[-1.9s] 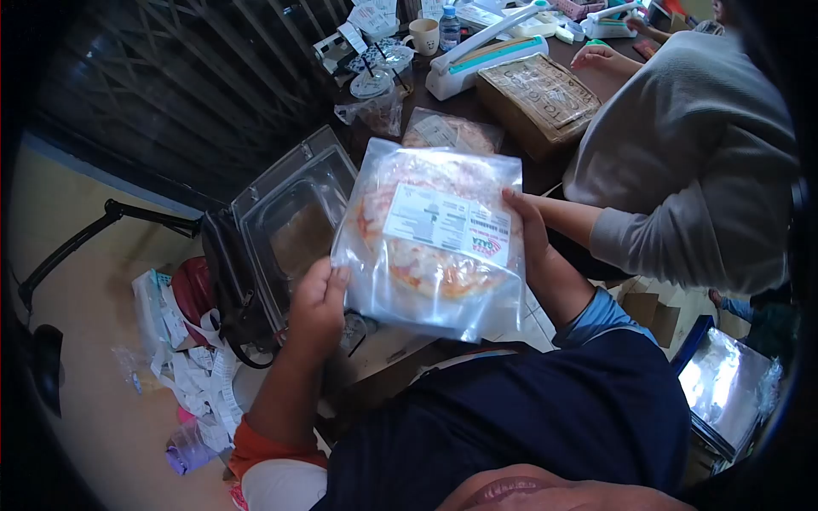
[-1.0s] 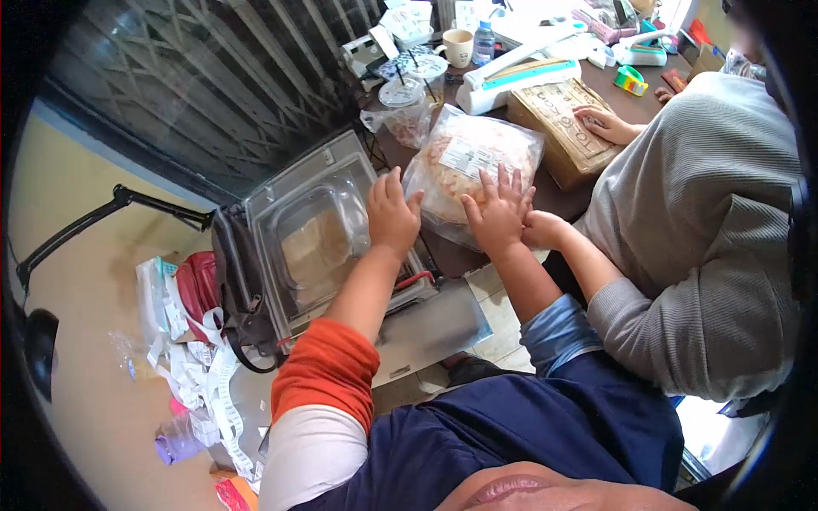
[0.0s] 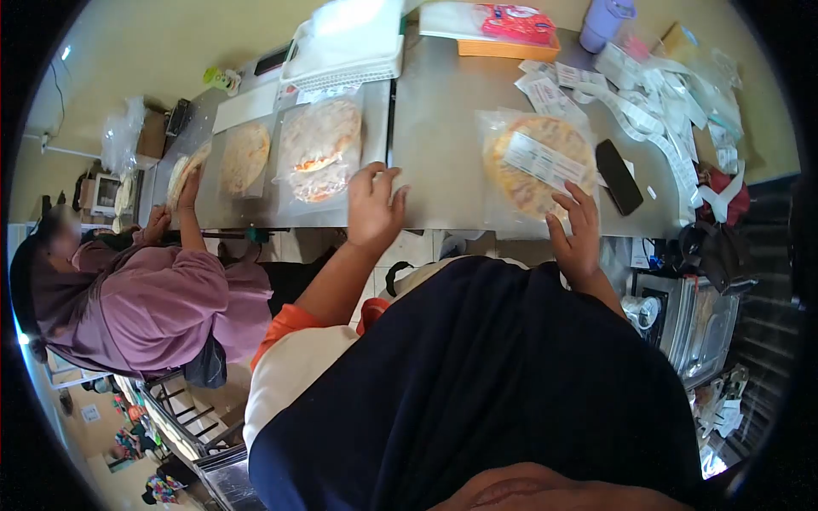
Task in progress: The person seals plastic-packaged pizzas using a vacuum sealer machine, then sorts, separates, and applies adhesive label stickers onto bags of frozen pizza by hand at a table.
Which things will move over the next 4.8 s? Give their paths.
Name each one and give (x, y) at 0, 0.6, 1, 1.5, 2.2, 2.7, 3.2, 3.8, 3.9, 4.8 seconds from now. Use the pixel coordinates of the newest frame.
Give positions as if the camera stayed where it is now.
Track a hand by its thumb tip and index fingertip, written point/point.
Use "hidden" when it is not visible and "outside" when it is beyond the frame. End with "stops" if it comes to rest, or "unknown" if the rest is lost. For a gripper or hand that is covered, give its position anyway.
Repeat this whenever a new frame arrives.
bagged cheese pizza: (244, 157) (244, 157) (244, 157) (244, 157) hidden hidden hidden (255, 237) (266, 246) (545, 165)
left hand: (401, 189)/(396, 170) (277, 180)/(273, 171) (274, 203)/(270, 200) (263, 210)/(258, 209) (248, 188)/(235, 179) (242, 188)/(228, 177) (237, 204)/(220, 190) (213, 235)/(210, 227) (215, 231)/(211, 222) (563, 197)/(571, 180)
right hand: (553, 218)/(558, 198) (452, 207)/(451, 188) (403, 190)/(402, 176) (358, 141)/(366, 155) (406, 212)/(409, 150) unknown

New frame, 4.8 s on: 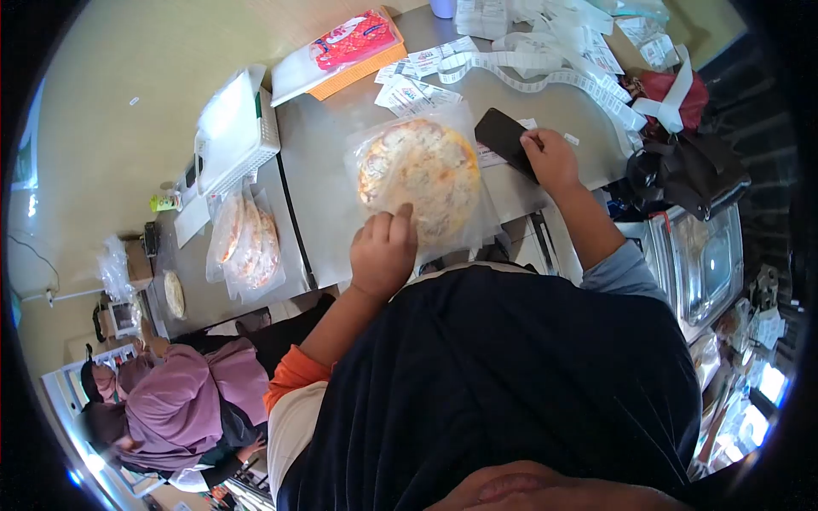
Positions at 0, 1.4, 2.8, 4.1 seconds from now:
bagged cheese pizza: (419, 179) (430, 177) (427, 173) (442, 169)
printed pizza label: hidden (393, 91) (482, 297) (395, 188)
left hand: (408, 227)/(406, 208) (319, 327)/(292, 314) (378, 249)/(373, 245) (376, 237)/(376, 242)
right hand: (525, 139)/(528, 138) (413, 91)/(399, 88) (507, 283)/(511, 289) (474, 186)/(486, 185)

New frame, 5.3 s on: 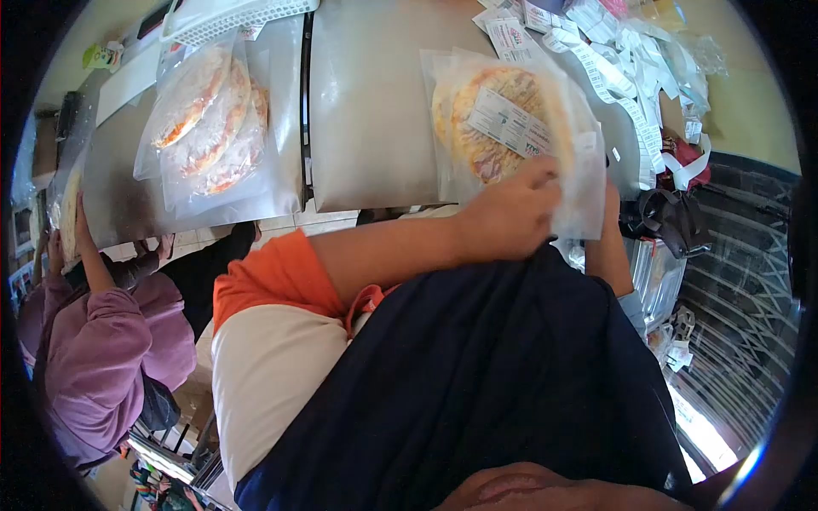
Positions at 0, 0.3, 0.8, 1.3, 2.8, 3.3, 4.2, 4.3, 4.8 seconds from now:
labeled bagged cheese pizzas: (492, 125) (492, 125) (492, 125) (466, 113) (537, 134) (697, 302) (682, 307) (682, 304) (677, 299)
bagged cheese pizza: (569, 141) (524, 135) (529, 132) (548, 129) (512, 113) (684, 282) (681, 302) stops
printed pizza label: (584, 151) (534, 148) (535, 147) (562, 131) (545, 140) (696, 299) (685, 306) (683, 305) (717, 304)
left hand: (546, 217)/(552, 201) (478, 142)/(446, 125) (494, 134)/(448, 121) (521, 115)/(482, 101) (514, 105)/(507, 96) (712, 274)/(700, 267) (693, 280)/(688, 263) (694, 274)/(692, 254) (573, 150)/(572, 136)
right hand: (589, 161)/(575, 156) (577, 137)/(566, 136) (574, 141)/(559, 138) (597, 130)/(582, 130) (600, 133)/(578, 127) (703, 322)/(691, 309) (686, 324)/(680, 314) (685, 324)/(678, 316) (684, 279)/(697, 278)

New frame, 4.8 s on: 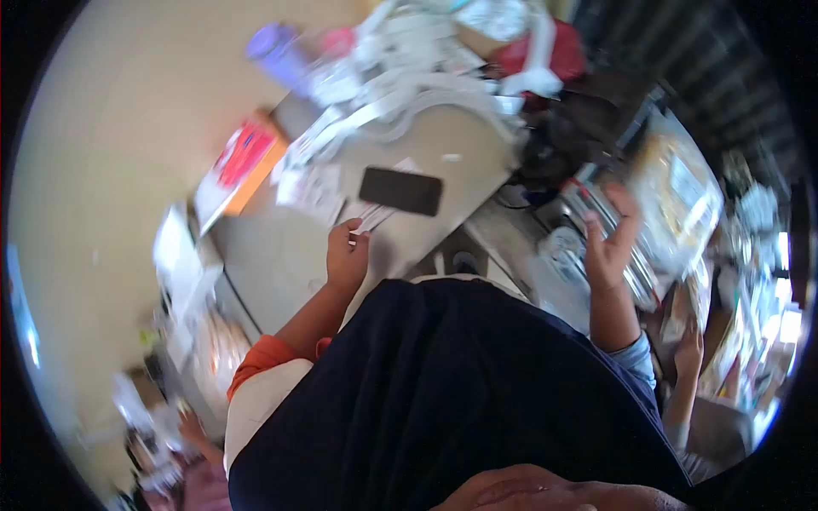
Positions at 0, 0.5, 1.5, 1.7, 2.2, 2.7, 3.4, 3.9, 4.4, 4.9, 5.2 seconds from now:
bundle of printed labels: (311, 189) (311, 189) (283, 225) (309, 273) (308, 277) (303, 314) (307, 319) (305, 285) (301, 282) (332, 288) (331, 279)
rubber band: hidden (313, 287) (300, 300) (300, 300) hidden hidden (291, 341) (277, 331) (272, 317) (307, 275) (311, 285)
left hand: (366, 237)/(360, 225) (312, 308)/(292, 299) (301, 306)/(297, 304) (297, 305)/(294, 303) (283, 332)/(284, 326) (265, 344)/(267, 336) (277, 343)/(284, 339) (274, 344)/(275, 316) (275, 321)/(258, 309) (291, 309)/(290, 299) (295, 299)/(293, 287)
right hand: (592, 214)/(613, 192) (346, 253)/(338, 231) (299, 228)/(295, 219) (316, 266)/(307, 257) (306, 295)/(302, 278) (294, 338)/(279, 324) (292, 345)/(277, 333) (294, 315)/(284, 297) (277, 331)/(276, 319) (302, 268)/(301, 266) (324, 301)/(325, 294)

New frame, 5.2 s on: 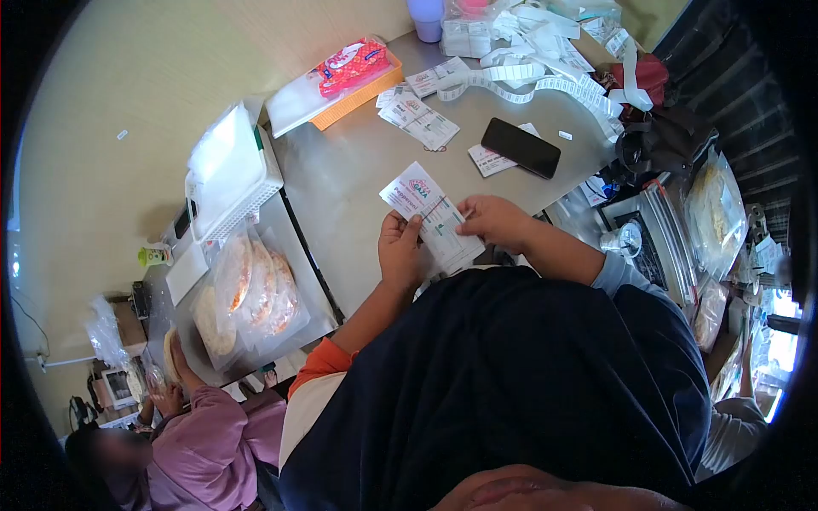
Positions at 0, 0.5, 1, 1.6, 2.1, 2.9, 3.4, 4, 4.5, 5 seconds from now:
black smartphone: (520, 147) (520, 147) (506, 146) (547, 118) (556, 122) stops
bundle of printed labels: (432, 216) (441, 109) (427, 73) stops
rubber band: (433, 208) (454, 92) hidden hidden hidden hidden hidden hidden hidden hidden
bagged tomato pizza: (233, 273) (233, 273) (233, 273) (233, 273) (233, 273) (233, 273) (237, 274) (299, 225) (392, 203) (393, 204)
printed pizza label: hidden hidden (530, 78) (530, 78) (513, 97) (509, 121) (476, 230) (468, 270) (444, 282) (380, 205)
left hand: (417, 216)/(414, 204) (409, 225)/(388, 213) (406, 226)/(390, 214) (405, 226)/(388, 213) (406, 226)/(388, 214) (405, 229)/(391, 216) (243, 296)/(223, 280) (244, 224)/(246, 208) (394, 274)/(395, 253) (331, 297)/(321, 275)
right hand: (456, 224)/(452, 219) (474, 115)/(463, 119) (523, 162)/(525, 125) (555, 134)/(565, 108) (516, 145)/(505, 128) (528, 121)/(526, 117) (511, 219)/(504, 218) (493, 265)/(490, 266) (468, 282)/(467, 282) (406, 217)/(404, 220)

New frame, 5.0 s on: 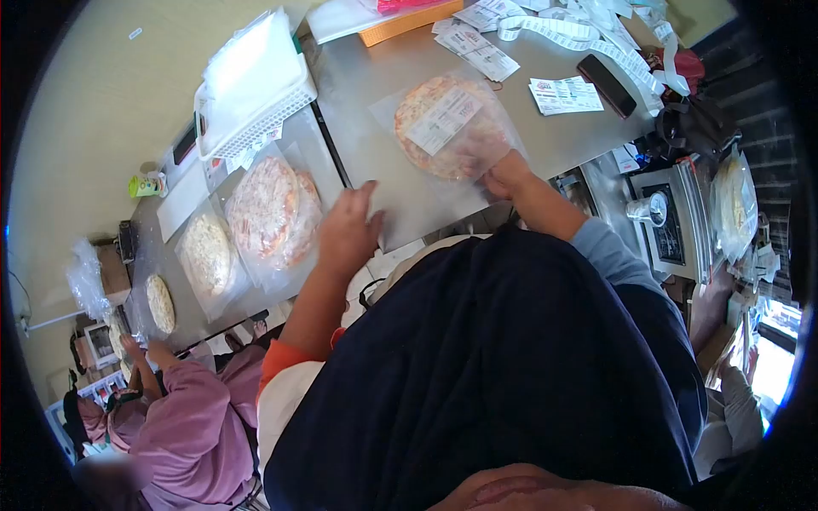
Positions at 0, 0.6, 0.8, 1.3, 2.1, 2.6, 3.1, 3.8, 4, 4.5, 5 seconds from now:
bagged tomato pizza: (268, 208) (269, 204) (285, 210) (461, 102) (440, 113) (439, 118) (439, 125) (439, 125) (439, 125) (439, 125) hidden
bagged tomato pizza: (303, 217) (303, 217) (303, 217) (303, 217) (303, 217) (303, 217) (283, 211) (280, 214) (280, 214) (276, 199) (474, 104)
printed pizza label: (565, 95) (561, 93) (555, 95) (558, 92) (483, 154) (448, 118) (444, 118) (444, 118) (444, 118) (444, 118) hidden
printed pizza label: hidden hidden hidden hidden (567, 85) (567, 85) (567, 85) (575, 85) (578, 87) (607, 62) (591, 132)
left hand: (381, 215)/(373, 185) (244, 237)/(244, 223) (226, 179)/(229, 168) (446, 124)/(454, 107) (479, 157)/(478, 138) (487, 172)/(486, 158) (305, 269)/(282, 237) (305, 274)/(289, 246) (298, 266)/(287, 250) (224, 178)/(225, 168) (445, 102)/(445, 89)
right hand: (474, 135)/(470, 139) (574, 109)/(573, 92) (569, 105)/(567, 81) (572, 82)/(572, 79) (496, 138)/(491, 144) (473, 151)/(470, 153) (568, 102)/(563, 80) (568, 82)/(566, 79) (573, 82)/(568, 80) (606, 68)/(597, 64) (570, 138)/(561, 148)

